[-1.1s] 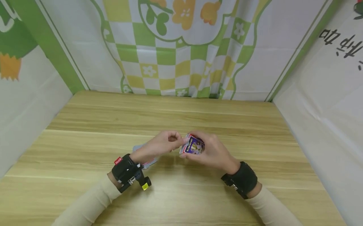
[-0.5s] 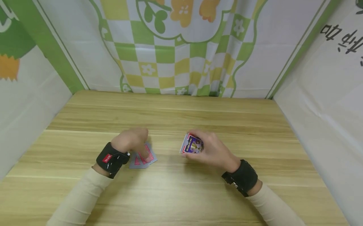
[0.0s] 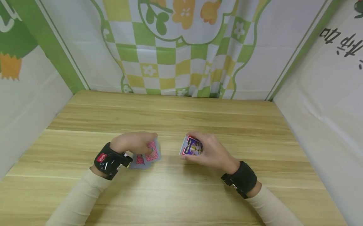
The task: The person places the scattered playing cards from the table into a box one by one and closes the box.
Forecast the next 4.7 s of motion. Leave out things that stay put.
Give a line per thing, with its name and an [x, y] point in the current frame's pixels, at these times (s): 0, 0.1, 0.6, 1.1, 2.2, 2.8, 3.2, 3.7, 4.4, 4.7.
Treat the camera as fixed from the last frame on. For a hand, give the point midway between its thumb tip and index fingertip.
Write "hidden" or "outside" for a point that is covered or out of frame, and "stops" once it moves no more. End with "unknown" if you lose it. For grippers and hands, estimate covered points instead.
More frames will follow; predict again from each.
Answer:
red-backed playing card: [151, 149] [157, 151] [169, 141] [179, 140] hidden hidden hidden hidden hidden hidden
red-backed playing card: [141, 158] [141, 158] [141, 158] [141, 158] [144, 153] [148, 150] [168, 139] [177, 141] [184, 141] [185, 143]
left hand: [151, 147] [157, 145] [165, 136] [175, 134] [149, 148] [150, 144] [165, 133] [171, 133] [173, 135] [180, 141]

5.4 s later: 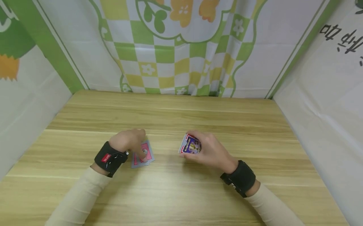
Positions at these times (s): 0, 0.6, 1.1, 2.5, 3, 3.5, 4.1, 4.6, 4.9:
red-backed playing card: [143, 153] [151, 146] [167, 134] [177, 135] [180, 136] [184, 137] [185, 139] hidden hidden
left hand: [140, 150] [153, 140] [166, 131] [174, 130] [178, 134] [173, 131] [181, 140] [141, 151] [143, 147]

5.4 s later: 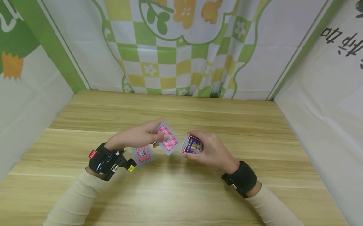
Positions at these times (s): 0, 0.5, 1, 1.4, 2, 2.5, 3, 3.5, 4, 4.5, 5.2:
red-backed playing card: [166, 137] [172, 136] [178, 134] [184, 137] [186, 143] hidden hidden hidden hidden hidden hidden
red-backed playing card: [143, 153] [143, 153] [143, 153] [143, 153] [143, 153] [143, 153] [147, 151] [167, 134] [172, 136] [172, 138] [175, 139]
left hand: [162, 136] [168, 134] [174, 130] [180, 135] [180, 144] [162, 141] [146, 147] [164, 132] [169, 132] [169, 133] [172, 133]

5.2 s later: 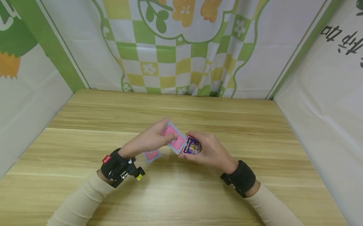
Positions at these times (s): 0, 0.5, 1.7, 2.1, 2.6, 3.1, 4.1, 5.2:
red-backed playing card: [151, 153] [151, 153] [151, 150] [153, 146] [155, 146] [170, 134] [182, 137] [187, 140]
left hand: [172, 132] [176, 130] [151, 143] [148, 147] [151, 147] [166, 129] [175, 131] [179, 138]

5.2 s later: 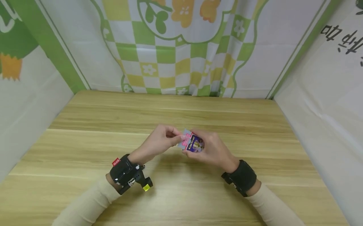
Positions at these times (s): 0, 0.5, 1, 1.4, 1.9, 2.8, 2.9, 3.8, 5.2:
purple playing card box: [195, 144] [195, 145] [196, 137] [194, 135] [193, 133] [174, 129] [174, 130] [174, 133] [175, 135]
left hand: [179, 139] [181, 140] [187, 136] [184, 132] [183, 127] [178, 126] [179, 128] [182, 133] [183, 136]
right hand: [182, 143] [181, 142] [184, 135] [195, 123] [199, 122] [182, 128] [182, 130] [185, 125] [185, 129]

